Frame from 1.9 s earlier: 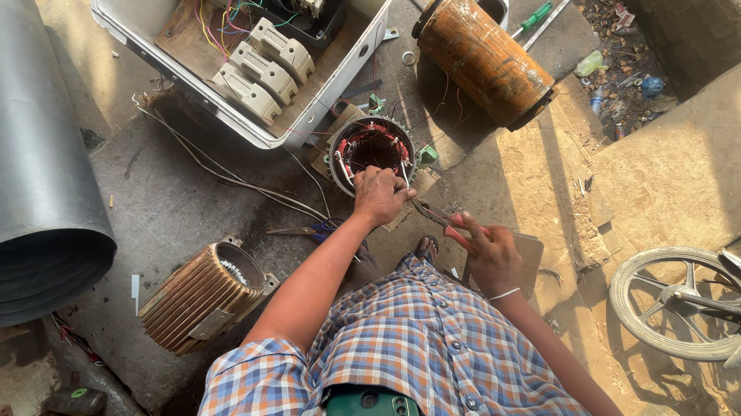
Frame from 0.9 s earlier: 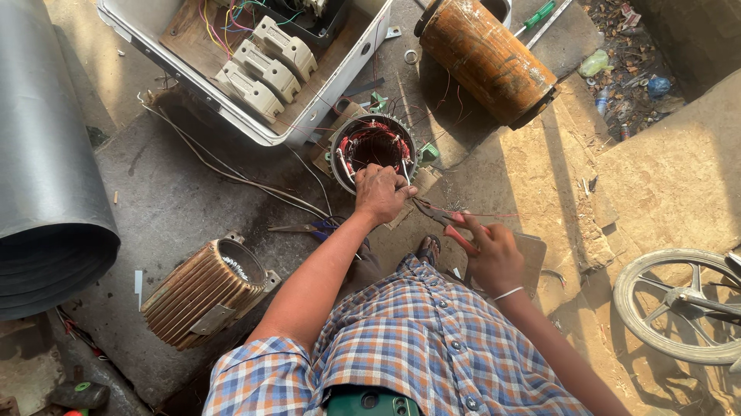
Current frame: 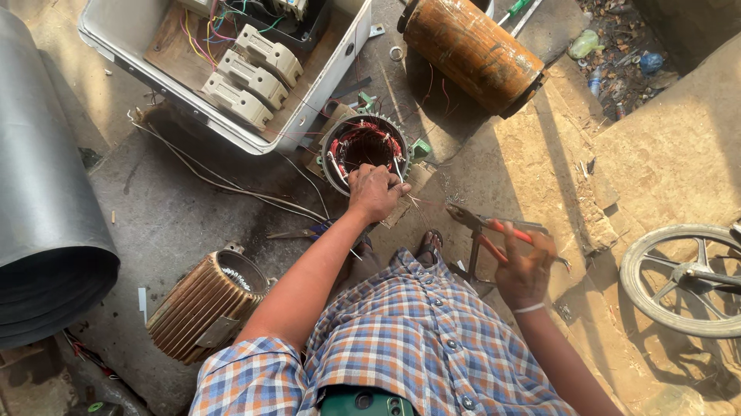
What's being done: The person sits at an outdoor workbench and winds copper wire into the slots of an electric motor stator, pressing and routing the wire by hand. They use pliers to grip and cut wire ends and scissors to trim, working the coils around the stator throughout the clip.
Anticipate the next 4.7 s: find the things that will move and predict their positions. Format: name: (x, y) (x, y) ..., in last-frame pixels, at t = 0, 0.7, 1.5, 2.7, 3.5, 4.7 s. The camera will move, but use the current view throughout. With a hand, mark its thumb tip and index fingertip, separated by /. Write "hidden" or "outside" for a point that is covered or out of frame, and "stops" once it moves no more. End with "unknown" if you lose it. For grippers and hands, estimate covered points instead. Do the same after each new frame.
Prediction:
red-handled pliers: (480, 226) (439, 214) (440, 225) (447, 253) (412, 226) (414, 240)
left hand: (410, 189)/(399, 191) (411, 187)/(397, 190) (404, 199)/(407, 193) (400, 201)/(405, 196) (408, 201)/(406, 198) (443, 207)/(439, 207)
right hand: (494, 241)/(502, 217) (456, 239)/(448, 210) (452, 247)/(461, 210) (456, 280)/(448, 262) (393, 240)/(410, 214) (392, 226)/(396, 221)

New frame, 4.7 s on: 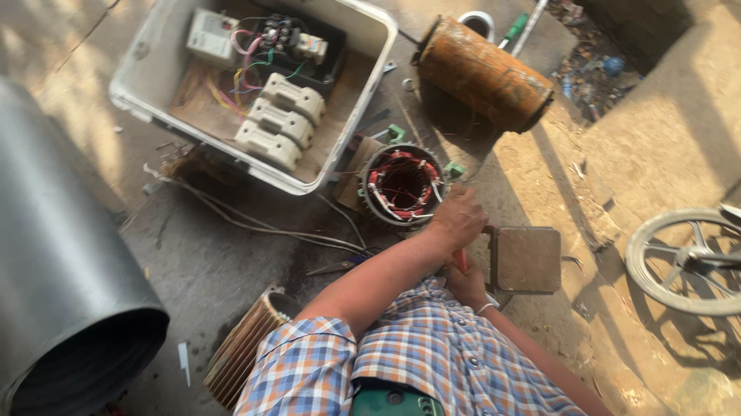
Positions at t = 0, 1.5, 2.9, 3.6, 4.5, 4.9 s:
red-handled pliers: (461, 257) hidden hidden (482, 234) (471, 227) (469, 227)
left hand: (479, 221)/(474, 222) (436, 206)/(436, 202) (294, 240)/(303, 236) (424, 213)/(423, 214) (428, 216)/(428, 210) (428, 216)/(431, 208)
right hand: (438, 245)/(438, 241) (468, 269)/(471, 285) (491, 265)/(495, 249) (499, 249)/(490, 212) (500, 238)/(484, 207) (492, 244)/(480, 229)

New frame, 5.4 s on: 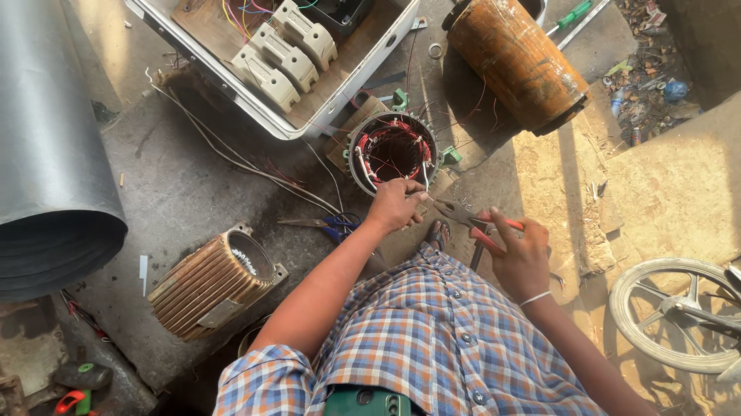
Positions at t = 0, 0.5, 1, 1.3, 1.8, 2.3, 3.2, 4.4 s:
right hand: (480, 237)/(487, 206) (487, 230)/(483, 200) (481, 225)/(480, 201) (480, 236)/(476, 239) (485, 228)/(492, 198) (482, 228)/(480, 207) (488, 227)/(483, 200) (487, 234)/(482, 210)

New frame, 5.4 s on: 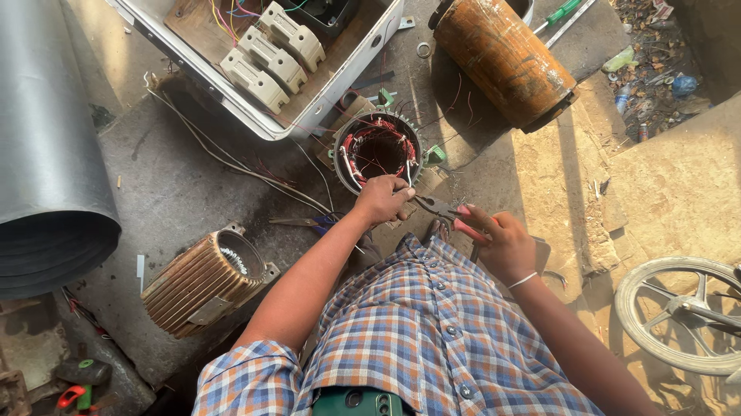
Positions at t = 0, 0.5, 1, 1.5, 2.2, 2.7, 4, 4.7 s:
red-handled pliers: (449, 213) (453, 223) (456, 212) (447, 212) (461, 126) (438, 115) stops
blue-handled scissors: (315, 223) (315, 223) (315, 223) (315, 223) (315, 223) (315, 223) (362, 260) (309, 228)
left hand: (413, 192)/(410, 194) (412, 193)/(410, 196) (411, 193)/(408, 196) (411, 194)/(409, 197) (420, 206)/(409, 176) (356, 246)/(351, 248) (332, 253)/(319, 254) (317, 261)/(319, 251)
right hand: (477, 231)/(468, 202) (473, 239)/(452, 239) (476, 225)/(474, 194) (467, 232)/(457, 208) (454, 152)/(459, 110) (420, 230)/(420, 228) (351, 277)/(355, 265) (318, 248)/(307, 232)

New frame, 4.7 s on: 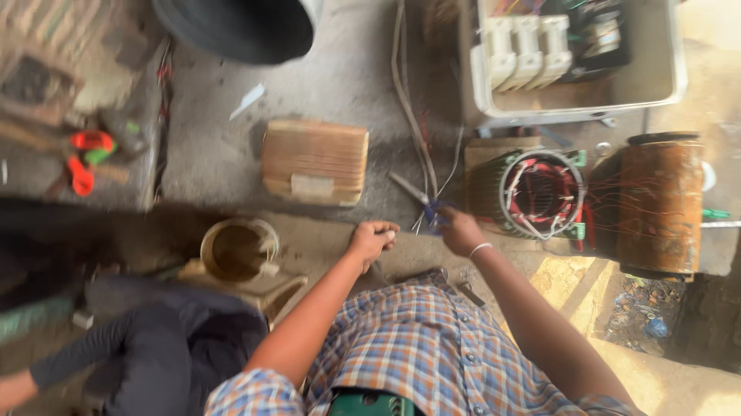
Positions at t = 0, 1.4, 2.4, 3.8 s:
blue-handled scissors: (425, 202) (443, 211) stops
left hand: (399, 230)/(405, 224) (523, 245)/(519, 241) (526, 246)/(518, 243) (512, 247)/(519, 244)
right hand: (427, 224)/(425, 205) (527, 254)/(526, 249) (523, 254)/(518, 252) (530, 250)/(533, 247)

